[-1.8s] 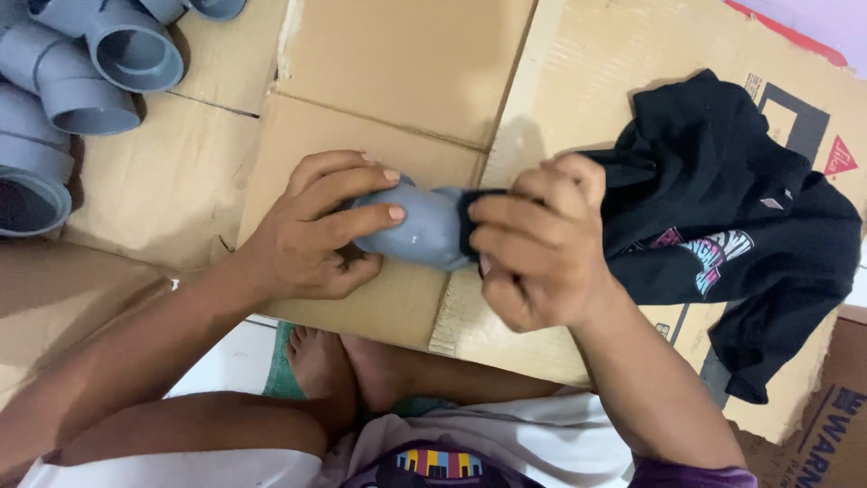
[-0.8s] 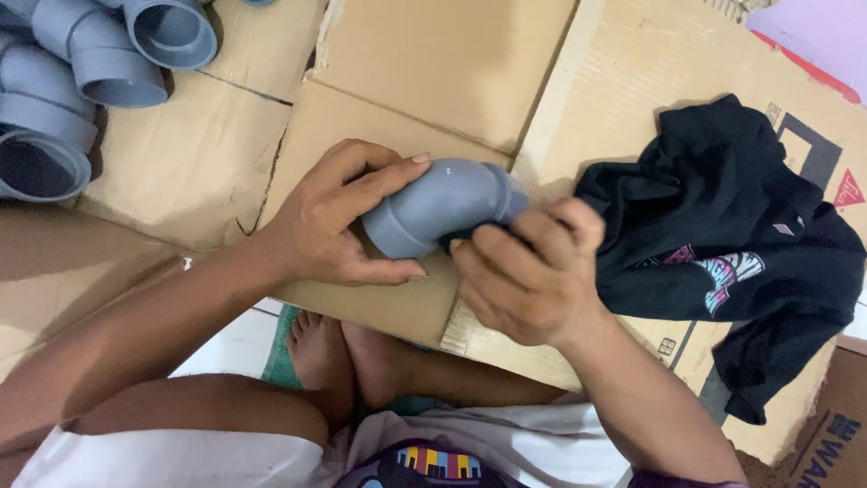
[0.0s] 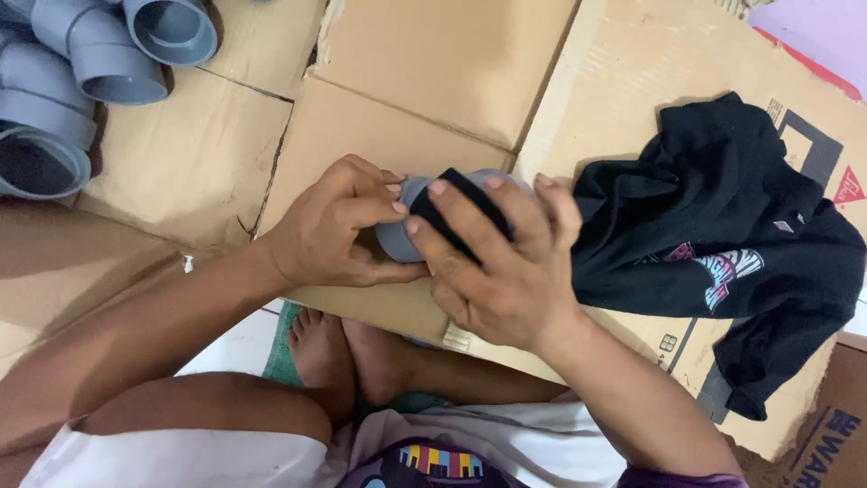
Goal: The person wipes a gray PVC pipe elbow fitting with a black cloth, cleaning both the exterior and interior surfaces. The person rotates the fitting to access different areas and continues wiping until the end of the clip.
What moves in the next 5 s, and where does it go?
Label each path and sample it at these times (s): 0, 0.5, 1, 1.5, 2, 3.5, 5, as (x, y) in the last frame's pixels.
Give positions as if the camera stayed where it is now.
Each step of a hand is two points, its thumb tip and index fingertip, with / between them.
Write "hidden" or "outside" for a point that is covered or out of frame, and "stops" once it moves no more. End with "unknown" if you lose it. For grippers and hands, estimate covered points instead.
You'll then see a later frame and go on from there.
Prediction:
gray PVC elbow fitting: (427, 206) (439, 198) (445, 182) (445, 185) (441, 182) (447, 185) (416, 179)
left hand: (425, 271)/(403, 208) (420, 259)/(391, 165) (427, 237)/(428, 162) (423, 237)/(429, 171) (424, 229)/(431, 171) (423, 233)/(411, 175) (433, 263)/(413, 172)
right hand: (436, 271)/(412, 220) (471, 253)/(458, 251) (514, 235)/(490, 216) (509, 227)/(495, 216) (474, 259)/(449, 226) (500, 246)/(486, 235) (491, 238)/(518, 207)

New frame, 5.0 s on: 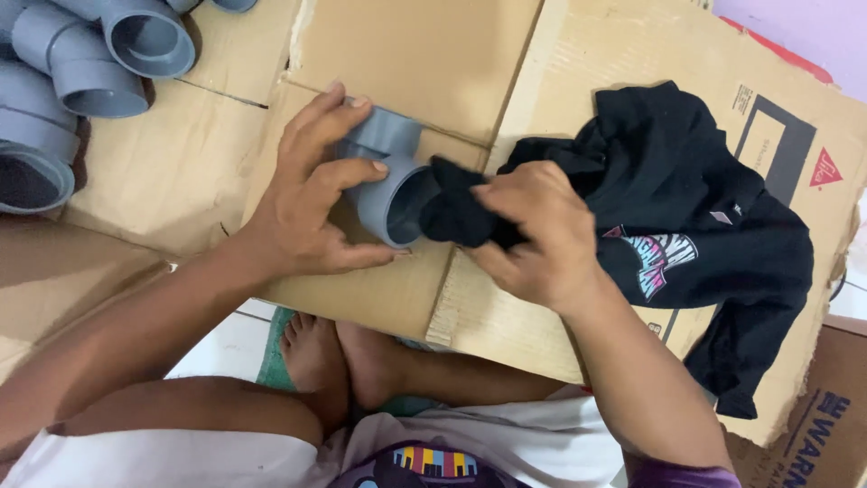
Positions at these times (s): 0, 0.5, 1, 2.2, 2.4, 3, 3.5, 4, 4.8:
gray PVC elbow fitting: (383, 176) (390, 179) (393, 199) (392, 202) (398, 200) (403, 195) (392, 217) (421, 202) (429, 186)
left hand: (405, 259)/(379, 169) (392, 202)/(413, 192) (366, 248)/(421, 123) (363, 225)/(371, 192) (381, 205)/(360, 215) (381, 257)/(413, 128) (362, 286)/(415, 170) (406, 269)/(437, 137) (422, 235)/(418, 149)
right hand: (459, 231)/(483, 199) (451, 244)/(437, 199) (449, 221)/(462, 235) (449, 229)/(421, 201) (419, 248)/(424, 208) (486, 204)/(440, 193) (461, 249)/(420, 220) (489, 245)/(445, 222) (461, 249)/(414, 227)

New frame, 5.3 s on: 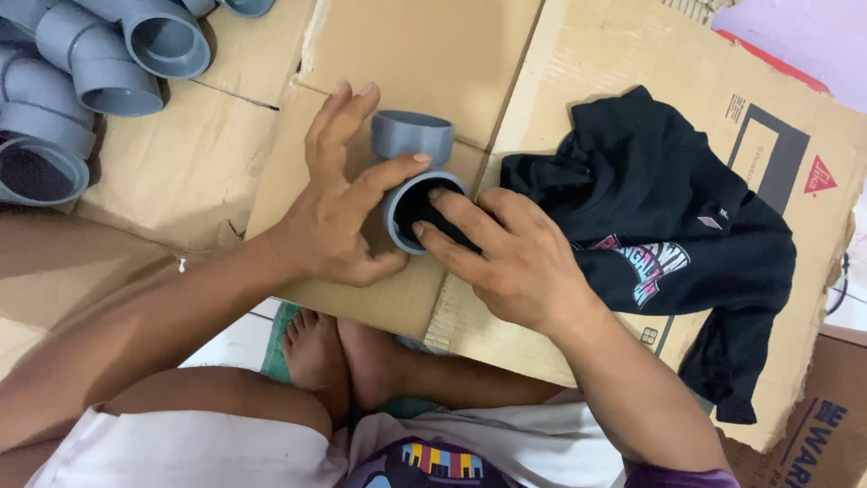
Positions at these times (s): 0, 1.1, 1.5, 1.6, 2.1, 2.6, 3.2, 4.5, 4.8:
gray PVC elbow fitting: (417, 179) (405, 192) (424, 181) (422, 189) (405, 211) (424, 211) (417, 197) (400, 126) (400, 122)
black printed T-shirt cloth: (657, 226) (655, 229) (666, 224) (666, 224) (657, 225) (647, 233) (640, 240) (647, 226) (642, 227)
left hand: (415, 233)/(425, 160) (403, 238)/(399, 165) (409, 244)/(392, 173) (385, 262)/(390, 174) (390, 269)/(405, 155) (420, 249)/(426, 156) (426, 230)/(408, 161) (369, 152)/(363, 89) (413, 194)/(366, 81)
right hand: (474, 231)/(423, 227) (474, 229)/(426, 214) (478, 220)/(447, 189) (472, 214)/(443, 205) (469, 226)/(431, 217) (459, 256)/(420, 246) (457, 273)/(421, 268) (465, 205)/(464, 207) (456, 206)/(444, 210)

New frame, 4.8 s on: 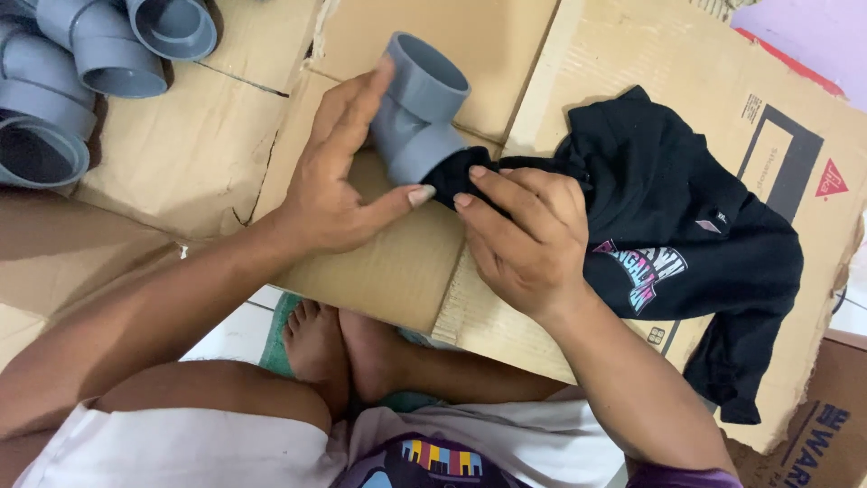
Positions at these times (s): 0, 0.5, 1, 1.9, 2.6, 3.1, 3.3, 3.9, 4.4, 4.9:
gray PVC elbow fitting: (417, 113) (443, 139) (430, 169) (427, 183) (428, 183) (428, 182) (433, 164) (423, 146) (409, 163) (402, 183)
black printed T-shirt cloth: (664, 226) (664, 232) (686, 224) (687, 223) (686, 220) (681, 216) (676, 213) (661, 219) (664, 218) (665, 213)
left hand: (427, 186)/(385, 69) (447, 204)/(406, 75) (414, 193)/(429, 123) (412, 239)/(437, 135) (403, 240)/(455, 121) (411, 251)/(446, 131) (416, 179)/(433, 110) (396, 210)/(396, 127) (404, 217)/(426, 163) (372, 193)/(434, 160)
right hand: (472, 200)/(460, 203) (444, 214)/(456, 232) (493, 195)/(473, 190) (504, 206)/(462, 206) (495, 214)/(454, 215) (479, 210)/(437, 205) (472, 203)/(429, 195) (436, 206)/(407, 201) (467, 211)/(427, 216) (453, 213)/(437, 226)

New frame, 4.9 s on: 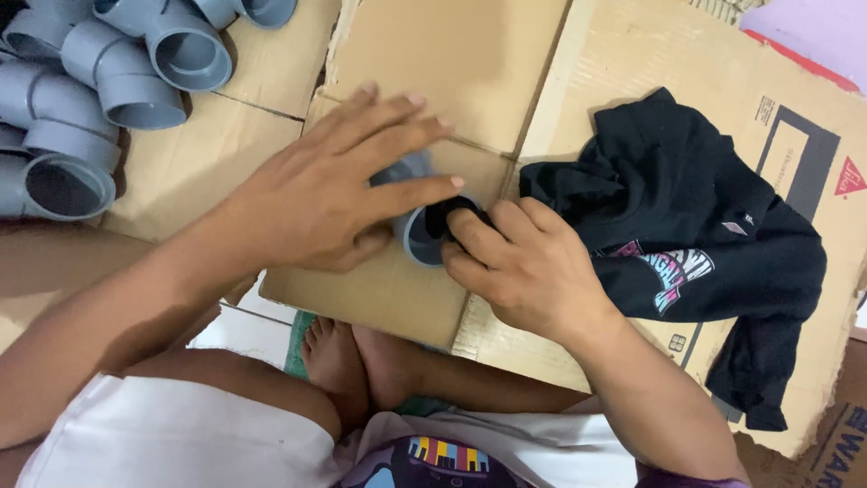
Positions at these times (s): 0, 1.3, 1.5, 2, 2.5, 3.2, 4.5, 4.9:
gray PVC elbow fitting: (420, 206) (422, 202) (421, 194) (429, 200) (425, 194) stops
black printed T-shirt cloth: (684, 230) (685, 242) (689, 239) (668, 248) (672, 244) (676, 238) (640, 255) (644, 256)
left hand: (391, 216)/(451, 183) (417, 222)/(415, 164) (422, 225)/(400, 149) (423, 231)/(407, 162) (421, 234)/(406, 162) (417, 223)/(406, 154) (414, 223)/(397, 157) (403, 191)/(390, 178)
right hand: (472, 235)/(455, 247) (515, 269)/(512, 237) (545, 284)/(540, 191) (647, 285)/(655, 226) (461, 247)/(488, 204) (514, 257)/(529, 189) (486, 206)/(478, 208) (481, 217)/(477, 203)

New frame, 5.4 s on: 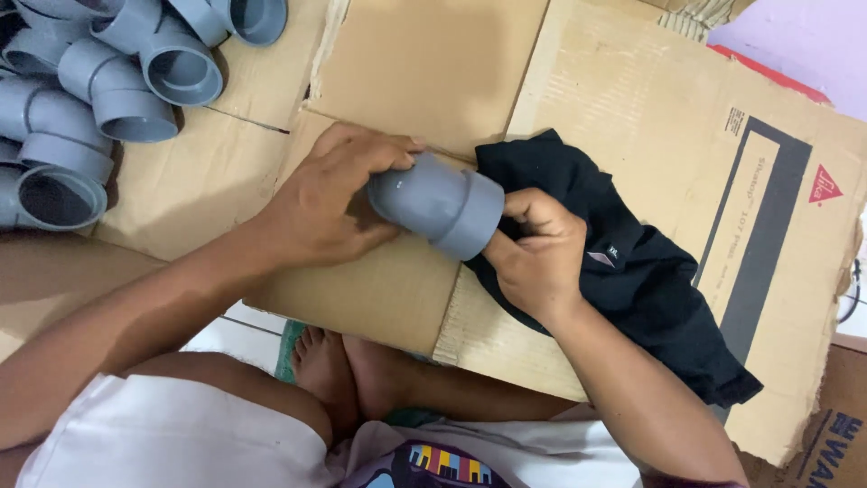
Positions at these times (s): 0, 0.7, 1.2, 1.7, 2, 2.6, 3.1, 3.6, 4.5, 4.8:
gray PVC elbow fitting: (433, 203) (401, 201) (421, 200) (402, 201) (431, 200) (423, 187) (409, 194) (416, 189) (433, 209) (426, 215)
left hand: (408, 221)/(413, 163) (419, 179)/(402, 145) (424, 223)/(414, 151) (348, 96)/(397, 161) (408, 239)/(416, 140) (387, 186)/(367, 90) (390, 219)/(399, 137) (394, 193)/(400, 159) (395, 250)/(420, 159) (400, 270)/(430, 154)
right hand: (476, 218)/(486, 209) (449, 247)/(448, 255) (482, 209)/(491, 202) (463, 221)/(481, 234) (483, 206)/(504, 215) (475, 231)/(499, 203) (476, 214)/(466, 179) (475, 206)/(490, 153) (481, 219)/(491, 166) (476, 227)/(485, 166)

